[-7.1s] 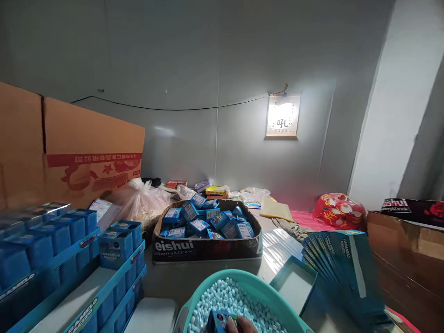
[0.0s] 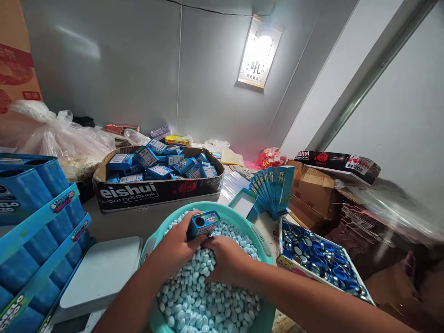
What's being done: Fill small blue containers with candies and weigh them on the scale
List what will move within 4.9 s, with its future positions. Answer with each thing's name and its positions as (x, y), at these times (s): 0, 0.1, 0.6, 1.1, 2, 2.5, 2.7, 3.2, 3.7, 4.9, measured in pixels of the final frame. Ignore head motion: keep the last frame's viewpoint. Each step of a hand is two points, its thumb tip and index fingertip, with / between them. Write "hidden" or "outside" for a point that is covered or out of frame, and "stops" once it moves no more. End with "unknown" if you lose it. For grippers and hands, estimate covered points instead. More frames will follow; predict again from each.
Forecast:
small blue candy container: (203, 224) (204, 226) (204, 228) (202, 233) (206, 223) (205, 223) (205, 223) (203, 224) (201, 220) (205, 221)
handful of pale blue candies: hidden hidden (233, 230) (215, 213) (211, 214) (216, 213) (216, 213) (213, 217) (207, 217) hidden
left hand: (206, 232)/(204, 213) (208, 232)/(205, 216) (208, 238)/(209, 218) (208, 242)/(210, 217) (214, 235)/(219, 225) (217, 234)/(223, 220) (219, 234)/(224, 218) (218, 234)/(221, 223) (216, 231)/(219, 216) (212, 232)/(217, 214)

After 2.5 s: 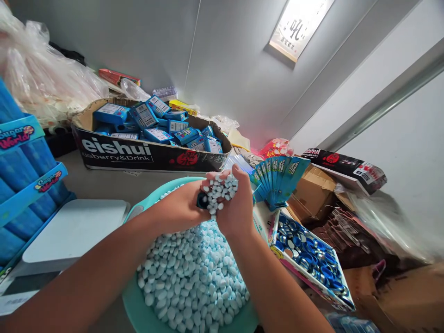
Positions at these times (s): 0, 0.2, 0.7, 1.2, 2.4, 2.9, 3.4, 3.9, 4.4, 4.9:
handful of pale blue candies: (221, 191) (222, 191) (216, 195) (210, 194) hidden hidden hidden hidden hidden hidden
left hand: (216, 215)/(225, 200) (218, 216)/(227, 199) (218, 216)/(223, 203) (217, 212)/(221, 195) (210, 212)/(218, 193) (209, 211)/(227, 192) (209, 210)/(221, 188) (216, 195)/(220, 185) (220, 214)/(219, 188) (211, 211)/(206, 188)
right hand: (231, 164)/(223, 178) (233, 167)/(225, 181) (228, 168)/(223, 182) (218, 163)/(213, 177) (256, 170)/(205, 160) (213, 190)/(211, 199) (221, 178)/(218, 187) (213, 191)/(210, 192) (230, 180)/(220, 177) (191, 259)/(202, 236)

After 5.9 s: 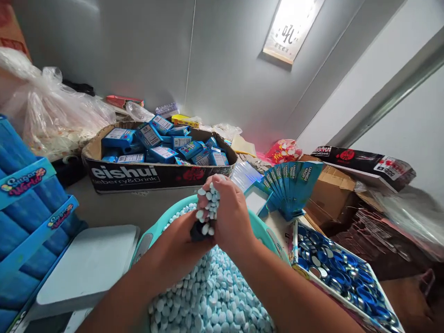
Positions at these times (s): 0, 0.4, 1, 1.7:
handful of pale blue candies: (210, 205) (211, 214) (210, 226) (204, 223)
left hand: (216, 236)/(216, 232) (219, 241)/(218, 225) (222, 242)/(222, 215) (201, 244)/(215, 226)
right hand: (211, 176)/(204, 191) (214, 182)/(210, 196) (219, 184)/(211, 207) (211, 186)/(183, 223)

